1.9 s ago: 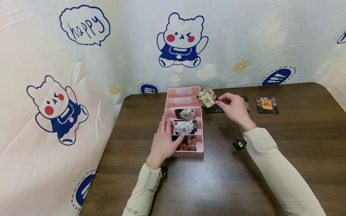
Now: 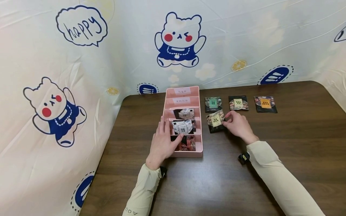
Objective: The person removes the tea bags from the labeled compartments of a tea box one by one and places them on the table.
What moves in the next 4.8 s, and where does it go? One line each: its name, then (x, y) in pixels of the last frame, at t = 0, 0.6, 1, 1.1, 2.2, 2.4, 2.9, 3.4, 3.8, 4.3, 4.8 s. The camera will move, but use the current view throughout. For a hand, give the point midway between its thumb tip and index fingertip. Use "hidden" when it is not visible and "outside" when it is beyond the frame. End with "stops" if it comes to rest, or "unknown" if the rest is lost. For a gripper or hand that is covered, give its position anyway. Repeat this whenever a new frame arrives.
right hand: (220, 120) (219, 124) (220, 125) (220, 126) (202, 113) (194, 112) (186, 109) (185, 111) (181, 112) (180, 114) (184, 112)

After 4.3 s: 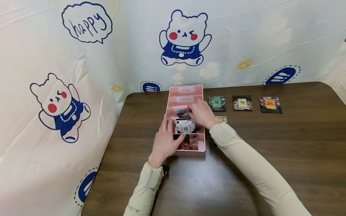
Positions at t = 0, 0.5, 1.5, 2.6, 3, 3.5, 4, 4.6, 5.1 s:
white and black tea bag: (184, 113) (188, 113) (194, 111) (206, 105) (214, 103) (228, 105) (238, 110) (245, 117) (246, 120)
right hand: (184, 113) (187, 111) (194, 109) (208, 102) (216, 102) (231, 104) (241, 109) (247, 117) (250, 118)

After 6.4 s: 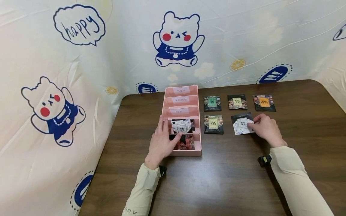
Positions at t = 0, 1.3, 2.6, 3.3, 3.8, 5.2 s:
right hand: (247, 123) (214, 116) (183, 124) (181, 128) (182, 128) (186, 123)

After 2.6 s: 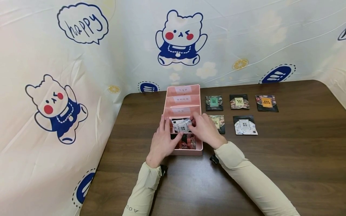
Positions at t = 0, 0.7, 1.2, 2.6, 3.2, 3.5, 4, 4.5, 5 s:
white and black tea bag: (183, 126) (182, 128) (182, 128) (186, 126) (187, 122) (188, 121) (192, 120) (195, 117) (202, 115)
right hand: (185, 123) (183, 127) (183, 127) (187, 122) (190, 119) (191, 116) (195, 114) (199, 112) (206, 110)

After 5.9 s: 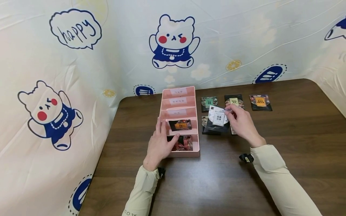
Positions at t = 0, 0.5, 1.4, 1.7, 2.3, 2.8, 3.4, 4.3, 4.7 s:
white and black tea bag: (218, 119) (230, 121) (254, 126) (261, 126) (268, 126) (267, 124) stops
right hand: (220, 111) (232, 112) (257, 117) (265, 118) (270, 118) (267, 115) (268, 115) (267, 115) (261, 114)

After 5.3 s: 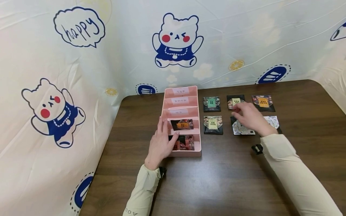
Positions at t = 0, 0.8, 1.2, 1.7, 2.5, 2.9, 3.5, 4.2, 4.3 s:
black tea bag with orange label: (183, 125) (183, 125) (182, 124) (183, 123) (186, 130) (186, 130) (187, 123) (201, 117) (203, 117)
right hand: (228, 112) (187, 120) (186, 121) (186, 121) (187, 128) (188, 129) (190, 119) (203, 108) (205, 108)

